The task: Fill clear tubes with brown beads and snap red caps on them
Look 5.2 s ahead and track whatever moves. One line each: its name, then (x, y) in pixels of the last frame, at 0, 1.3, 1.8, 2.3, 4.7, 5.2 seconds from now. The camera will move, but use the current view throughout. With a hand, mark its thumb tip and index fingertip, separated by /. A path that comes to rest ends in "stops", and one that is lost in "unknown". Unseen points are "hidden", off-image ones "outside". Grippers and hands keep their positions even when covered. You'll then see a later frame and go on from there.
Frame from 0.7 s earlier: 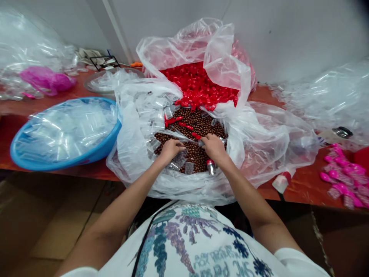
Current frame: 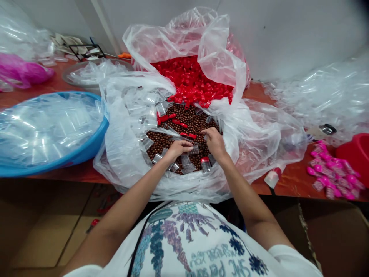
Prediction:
clear bead tube: (193, 149) (188, 157) (188, 156) (186, 164) (201, 167) (201, 167)
red snap cap: (189, 135) (185, 144) (186, 144) (188, 154) (198, 163) (198, 163)
left hand: (195, 149)/(193, 146) (188, 157)/(187, 149) (184, 147)/(188, 149) (186, 145)/(196, 154) (202, 150)/(198, 148) (194, 153)/(195, 149)
right hand: (208, 134)/(200, 132) (191, 145)/(187, 144) (186, 165)/(188, 145) (185, 171)/(186, 153) unknown

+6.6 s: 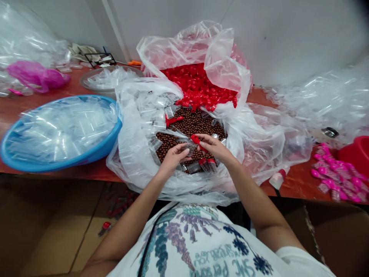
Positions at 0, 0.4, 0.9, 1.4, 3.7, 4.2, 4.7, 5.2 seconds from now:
clear bead tube: (191, 149) (192, 155) (199, 158) (198, 158) (190, 165) (193, 163) (194, 165) (187, 163)
red snap cap: (195, 139) (198, 148) (200, 149) (202, 151) (192, 157) (198, 152) (196, 157) (190, 155)
left hand: (191, 151)/(191, 145) (194, 155)/(194, 148) (198, 159)/(199, 152) (198, 160)/(198, 152) (188, 146)/(195, 148) (191, 145)/(198, 146) (195, 148)/(200, 149) (188, 148)/(194, 153)
right hand: (200, 144)/(194, 137) (199, 154)/(194, 147) (195, 165)/(199, 146) (202, 157)/(199, 145) (191, 166)/(186, 154) (201, 160)/(201, 147) (192, 172)/(195, 152) (216, 157)/(213, 148)

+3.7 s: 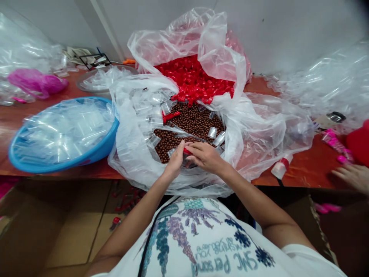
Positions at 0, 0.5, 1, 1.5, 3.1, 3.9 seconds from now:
red snap cap: (187, 151) (194, 146) (192, 150) (186, 149) hidden hidden
left hand: (184, 140)/(192, 142) (186, 139)/(195, 140) (191, 142)/(197, 143) (184, 142)/(192, 147) (147, 199)/(151, 194) (199, 155)/(193, 148)
right hand: (187, 160)/(182, 148) (197, 153)/(197, 141) (189, 165)/(191, 146) (212, 149)/(210, 141) (196, 166)/(197, 152) (209, 154)/(206, 146)

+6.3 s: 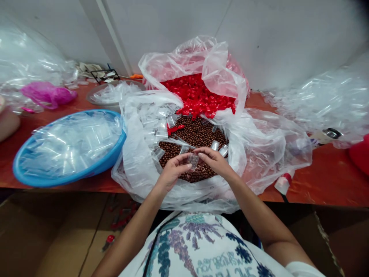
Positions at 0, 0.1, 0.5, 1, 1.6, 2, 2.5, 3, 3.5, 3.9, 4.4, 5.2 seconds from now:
clear bead tube: (193, 160) (191, 158) (185, 155) (185, 155) (194, 160) (196, 165) (194, 168) (194, 171) (203, 169) hidden hidden (212, 170)
red snap cap: (176, 129) (176, 129) (173, 129) (189, 138) (193, 152) (195, 155) (196, 156) (194, 161) (203, 161) hidden hidden (210, 163)
clear bead tube: hidden hidden hidden hidden hidden hidden hidden hidden (192, 162) (192, 163) (183, 162) (183, 172)
left hand: (192, 165)/(193, 154) (190, 163)/(190, 153) (186, 158)/(185, 151) (185, 157)/(185, 149) (195, 162)/(192, 155) (195, 159)/(196, 155) (191, 158)/(196, 152) (193, 156)/(198, 164) (192, 158)/(192, 160) (186, 161)/(185, 157) (179, 161)/(183, 157) (182, 162)/(183, 156)
right hand: (200, 155)/(194, 151) (200, 152)/(194, 148) (180, 133)/(175, 130) (190, 140)/(186, 135) (191, 172)/(191, 150) (193, 172)/(192, 154) (198, 169)/(200, 155) (191, 179)/(194, 161) (202, 177)/(205, 161) (209, 168)/(204, 162) (202, 168)/(201, 165) (190, 137)/(189, 136)

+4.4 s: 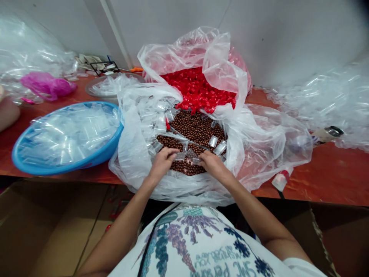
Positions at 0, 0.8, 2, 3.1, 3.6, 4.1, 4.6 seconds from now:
red snap cap: (168, 125) (168, 125) (168, 125) (168, 125) (166, 123) (184, 145) hidden
clear bead tube: hidden (183, 145) (180, 147) (178, 145) (170, 145) (177, 151) (176, 150)
clear bead tube: (179, 156) (178, 167) stops
left hand: (176, 155)/(180, 151) (179, 156)/(180, 150) (179, 147)/(178, 142) (177, 148)/(176, 142) (172, 148)/(172, 142) (179, 151)/(173, 139) (179, 153)/(178, 145)
right hand: (199, 163)/(198, 160) (188, 132)/(187, 131) (192, 139)/(187, 138) (189, 136)/(186, 134) (166, 129)/(166, 128) (192, 145)/(192, 145) (195, 154)/(190, 149)

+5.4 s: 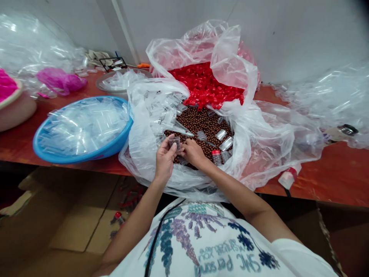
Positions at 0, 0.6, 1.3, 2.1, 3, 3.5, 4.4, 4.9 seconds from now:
red snap cap: hidden (197, 145) (197, 152) (201, 149) (200, 154) (212, 155) hidden hidden
clear bead tube: (175, 144) (193, 151) (194, 157) (198, 157) (196, 162) (209, 162) hidden hidden
clear bead tube: hidden hidden (191, 145) (191, 145) (191, 145) (191, 145) (184, 147) (179, 146)
left hand: (177, 144)/(174, 135) (193, 154)/(193, 145) (197, 157)/(198, 148) (200, 154)/(200, 146) (196, 145)/(202, 146) (197, 147)/(199, 146) (184, 151)/(185, 144) (173, 140)/(177, 133)
right hand: (180, 151)/(181, 149) (201, 149)/(196, 143) (201, 153)/(195, 150) (197, 166)/(198, 146) (194, 170)/(199, 151) (209, 170)/(211, 154) (198, 157)/(197, 152) (185, 158)/(180, 152)

